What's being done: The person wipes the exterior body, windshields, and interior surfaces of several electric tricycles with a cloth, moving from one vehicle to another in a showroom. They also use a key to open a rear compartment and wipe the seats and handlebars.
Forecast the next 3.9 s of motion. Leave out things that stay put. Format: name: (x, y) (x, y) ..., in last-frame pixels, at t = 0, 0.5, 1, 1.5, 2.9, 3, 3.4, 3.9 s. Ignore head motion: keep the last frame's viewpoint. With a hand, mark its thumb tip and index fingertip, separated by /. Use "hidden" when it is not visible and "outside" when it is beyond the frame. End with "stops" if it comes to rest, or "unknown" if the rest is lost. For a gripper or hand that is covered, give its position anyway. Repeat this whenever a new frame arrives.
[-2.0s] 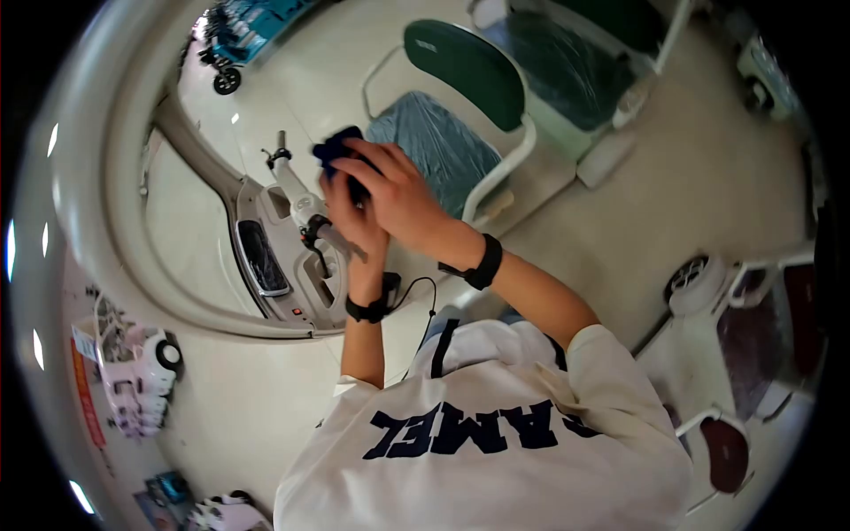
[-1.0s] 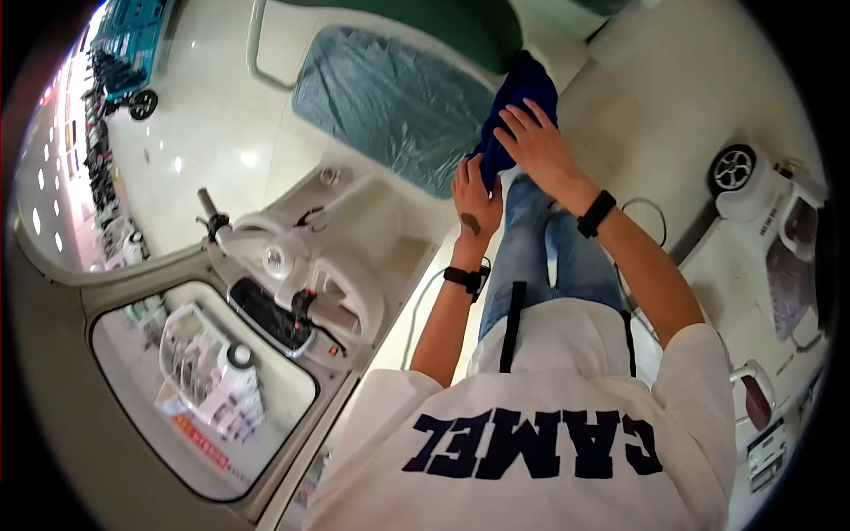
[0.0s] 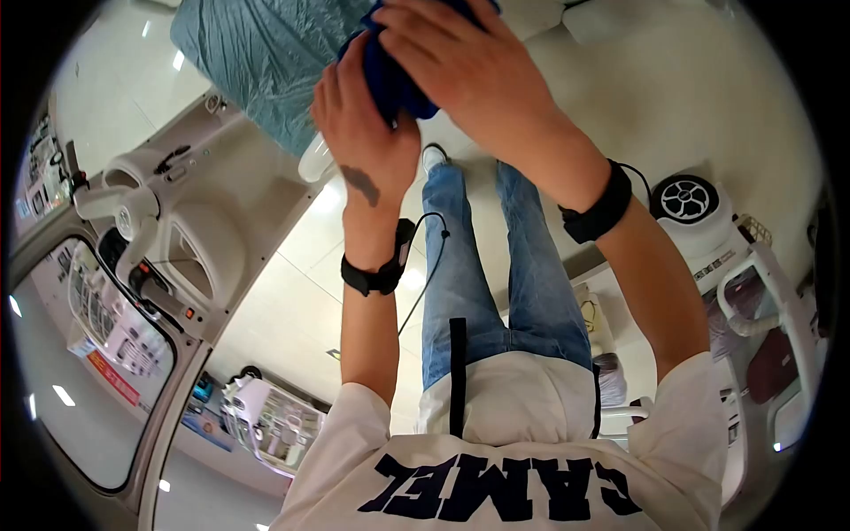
blue cleaning cloth: (405, 60) (345, 128) (323, 160) (432, 34) hidden hidden hidden hidden
left hand: (387, 95)/(369, 34) (327, 175)/(302, 151) (316, 194)/(300, 167) (400, 108)/(386, 32) unknown
right hand: (422, 74)/(397, 37) (320, 165)/(301, 152) (309, 187)/(294, 170) (450, 90)/(432, 59) unknown

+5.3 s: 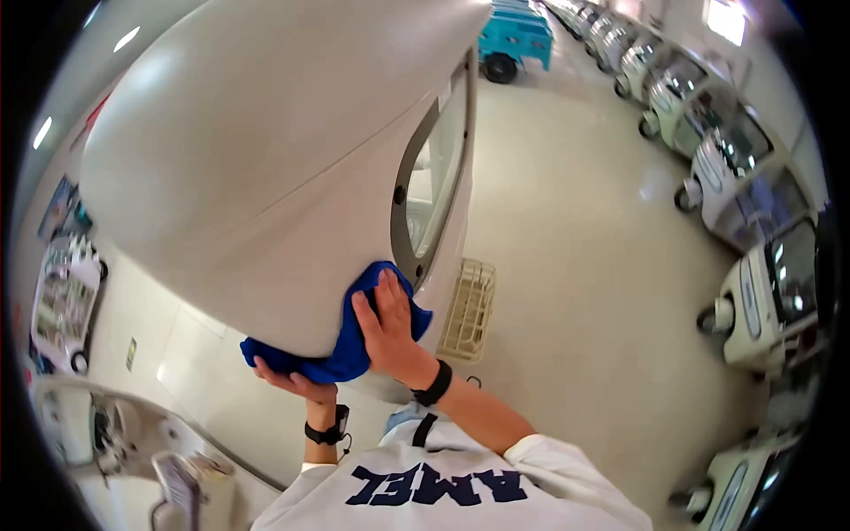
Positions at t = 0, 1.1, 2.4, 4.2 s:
blue cleaning cloth: (347, 342) (391, 325) (446, 254) (416, 240)
left hand: (288, 376)/(251, 353) (379, 350)/(350, 372) (451, 268)/(456, 248) (399, 257)/(379, 266)
right hand: (351, 325)/(351, 289) (371, 300)/(383, 239) (461, 242)/(452, 235) (448, 232)/(445, 229)

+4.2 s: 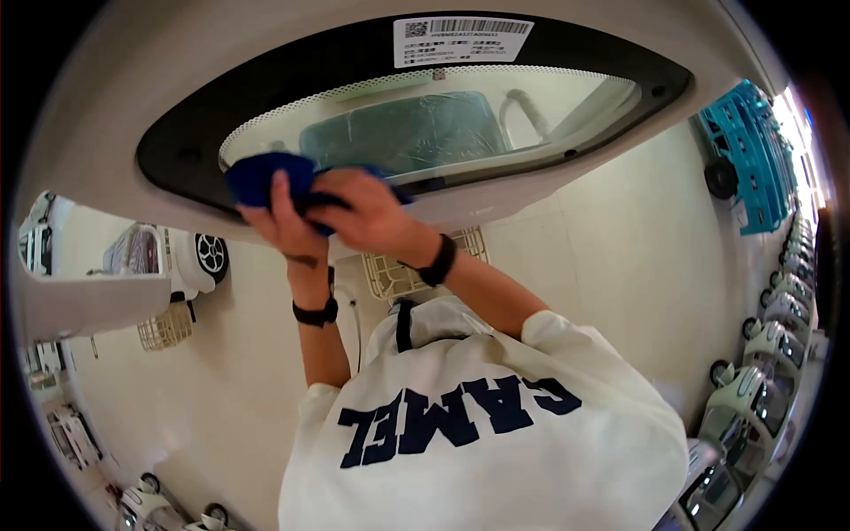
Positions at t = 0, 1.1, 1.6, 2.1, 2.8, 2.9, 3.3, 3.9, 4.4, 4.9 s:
blue cleaning cloth: (299, 186) (587, 129) (440, 121) (388, 188) (534, 171) (531, 175) (513, 193) (586, 400) (593, 494) (642, 504)
left hand: (276, 182)/(258, 170) (611, 161)/(642, 145) (435, 141)/(467, 99) (395, 196)/(347, 186) (552, 184)/(576, 166) (545, 196)/(566, 177) (532, 210)/(548, 197) (581, 401)/(596, 418) (599, 486)/(604, 492) (642, 495)/(643, 497)
right hand: (327, 216)/(314, 211) (585, 146)/(629, 128) (454, 143)/(470, 90) (406, 199)/(381, 185) (536, 198)/(547, 172) (531, 208)/(540, 182) (516, 224)/(522, 205) (582, 401)/(575, 401) (589, 499)/(586, 506) (651, 505)/(652, 510)

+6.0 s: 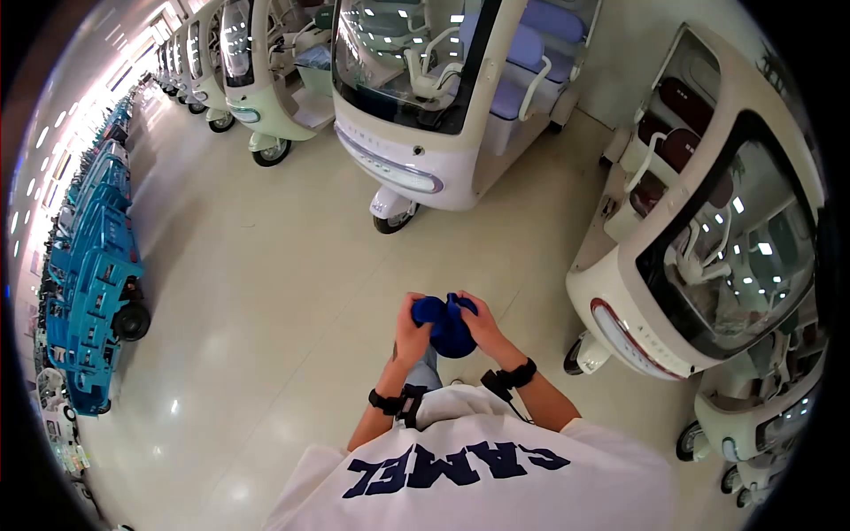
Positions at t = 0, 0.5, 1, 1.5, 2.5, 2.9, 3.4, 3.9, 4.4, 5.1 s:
blue cleaning cloth: (446, 323) (464, 169) (480, 77) (506, 21) (439, 84) (399, 73) (356, 61) (352, 54) (358, 59) (366, 77)
left hand: (426, 310)/(419, 296) (442, 186)/(442, 175) (467, 105)/(461, 86) (489, 60)/(483, 37) (412, 125)/(413, 101) (365, 115)/(368, 91) (326, 96)/(331, 76) (333, 67)/(340, 52) (336, 76)/(345, 65) (350, 86)/(362, 76)
right hand: (458, 305)/(452, 291) (486, 155)/(486, 154) (488, 79)/(494, 65) (504, 3)/outside (438, 66)/(438, 55) (408, 58)/(411, 47) (367, 48)/(371, 42) (354, 50)/(358, 45) (354, 54)/(354, 46) (360, 80)/(365, 70)

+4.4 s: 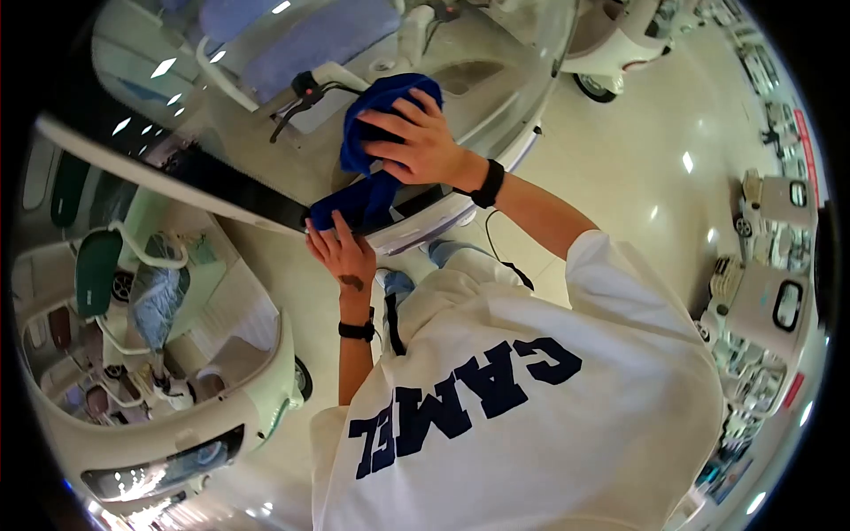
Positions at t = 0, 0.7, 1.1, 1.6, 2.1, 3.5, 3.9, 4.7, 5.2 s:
blue cleaning cloth: (373, 155) (429, 150) (525, 125) (502, 166) (416, 231) (412, 125) (522, 110) (301, 277) (283, 398)
left hand: (353, 231)/(334, 205) (418, 194)/(413, 161) (491, 166)/(496, 145) (462, 212)/(470, 191) (358, 275)/(361, 250) (395, 176)/(379, 140) (494, 141)/(503, 116) (324, 308)/(311, 293) (284, 403)/(276, 395)
right hand: (386, 155)/(368, 145) (433, 166)/(424, 144) (535, 100)/(546, 81) (510, 141)/(525, 122) (454, 217)/(458, 186) (424, 148)/(404, 131) (518, 119)/(528, 89) (310, 275)/(284, 278) (280, 390)/(270, 396)

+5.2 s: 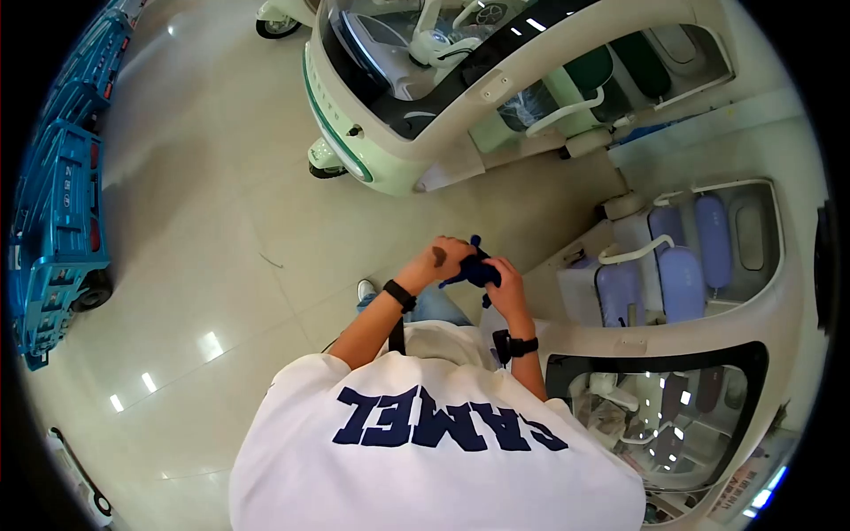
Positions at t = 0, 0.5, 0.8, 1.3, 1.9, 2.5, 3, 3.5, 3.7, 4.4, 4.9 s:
blue cleaning cloth: (474, 269) (515, 90) (560, 41) (460, 104) (371, 130) (330, 86) (326, 67) (316, 40) (312, 27) (316, 10) outside
left hand: (461, 260)/(471, 254) (470, 88)/(503, 65) (514, 77)/(528, 37) (447, 133)/(456, 103) (351, 147)/(363, 127) (309, 89)/(325, 66) (310, 66)/(329, 56) (300, 42)/(319, 32) (300, 26)/(317, 18) (305, 11)/(323, 5) outside
right hand: (492, 279)/(486, 259) (538, 119)/(532, 94) (552, 52)/(557, 27) (460, 121)/(450, 105) (384, 147)/(377, 126) (343, 106)/(344, 84) (328, 81)/(333, 64) (313, 49)/(321, 36) (312, 37)/(324, 25) (311, 15)/(323, 6) outside

